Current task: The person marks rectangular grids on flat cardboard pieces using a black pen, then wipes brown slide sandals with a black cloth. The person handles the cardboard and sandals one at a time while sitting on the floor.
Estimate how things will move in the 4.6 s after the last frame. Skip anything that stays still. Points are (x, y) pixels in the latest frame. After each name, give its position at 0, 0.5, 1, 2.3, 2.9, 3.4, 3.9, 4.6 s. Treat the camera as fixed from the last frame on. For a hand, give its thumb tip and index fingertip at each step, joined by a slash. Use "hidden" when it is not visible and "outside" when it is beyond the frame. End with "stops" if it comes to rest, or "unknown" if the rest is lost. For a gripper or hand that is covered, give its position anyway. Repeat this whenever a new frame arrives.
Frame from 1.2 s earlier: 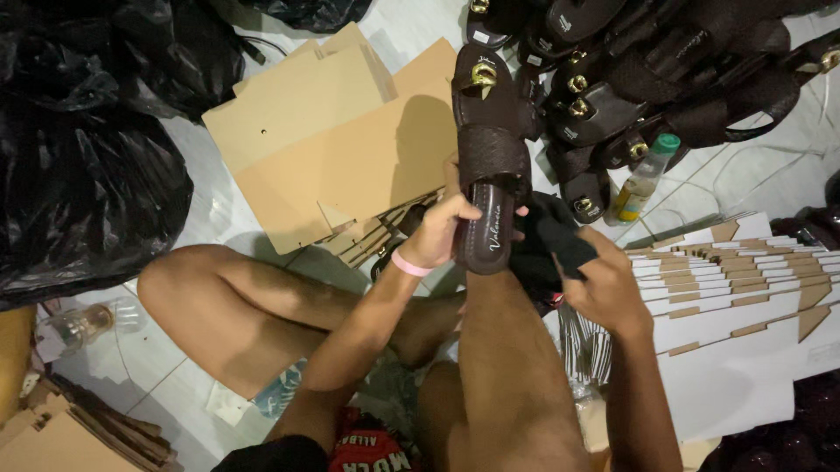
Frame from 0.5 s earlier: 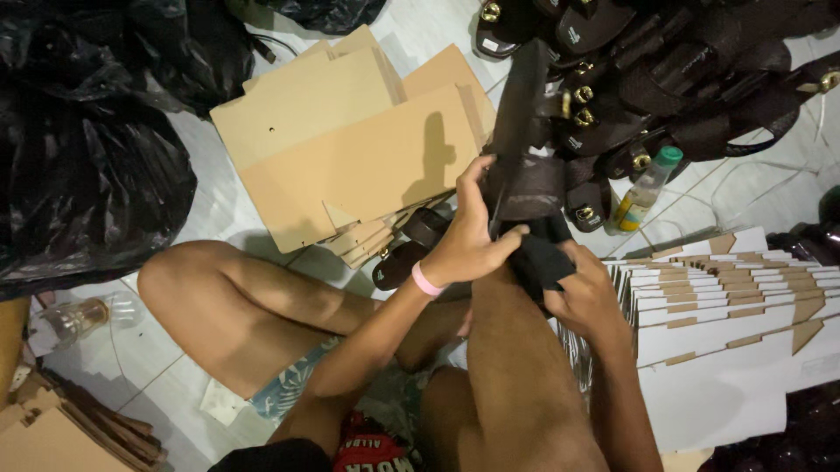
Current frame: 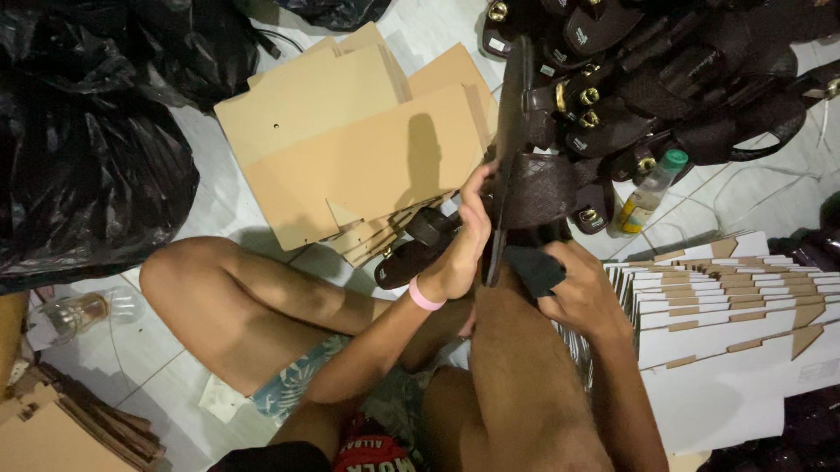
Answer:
brown slide sandal with gold toe ring: (522, 168) (519, 164) (514, 161) (490, 220) (486, 220) (485, 218) (428, 183) (299, 142)
black cloth: (535, 266) (536, 266) (529, 292) (571, 207) (557, 233) (539, 268) (540, 227) (516, 208)
left hand: (463, 207)/(489, 163) (456, 213)/(489, 163) (456, 221)/(478, 164) (462, 250)/(472, 252) (465, 247)/(477, 251) (469, 241)/(484, 254) (404, 205)/(392, 187) (426, 278)/(394, 248)
right hand: (538, 279)/(528, 262) (540, 278)/(528, 258) (536, 305)/(538, 288) (535, 209)/(542, 186) (547, 225)/(544, 204) (541, 295)/(546, 281) (564, 238)/(572, 235) (500, 235)/(528, 231)

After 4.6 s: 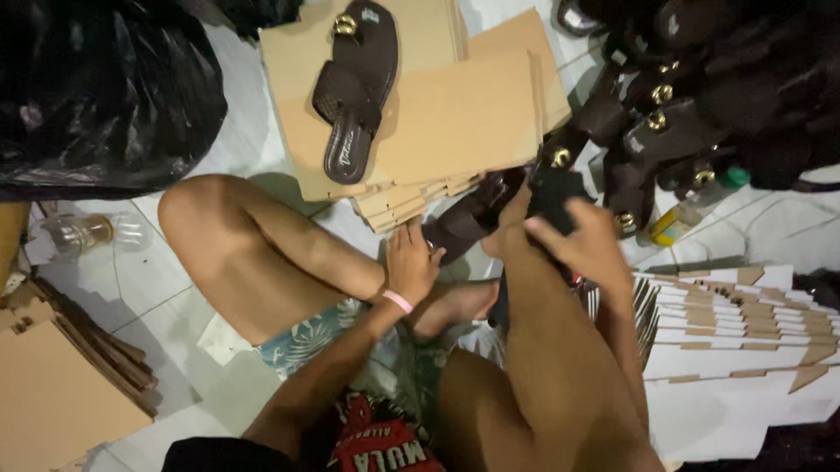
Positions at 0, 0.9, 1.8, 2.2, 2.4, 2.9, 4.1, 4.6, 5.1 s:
brown slide sandal with gold toe ring: (470, 216) (488, 234) (504, 249) (509, 258) (513, 259) (508, 265) (499, 197) (483, 173) (481, 166)
black cloth: (556, 199) (552, 216) (618, 234) (622, 253) (573, 275) (609, 268) (563, 228) (558, 233) (546, 237)
left hand: (445, 255)/(418, 219) (474, 173)/(493, 167) (522, 198)/(551, 164) (520, 202)/(538, 161) (524, 203)/(535, 156) (519, 211)/(530, 163) (472, 141)/(502, 132) (404, 118)/(493, 104) (405, 118)/(470, 97)
right hand: (535, 225)/(564, 226) (522, 251)/(528, 229) (591, 219)/(602, 212) (587, 236)/(600, 241) (564, 275)/(584, 261) (584, 269)/(599, 259) (534, 259)/(542, 242) (530, 252)/(543, 238) (524, 273)/(553, 267)

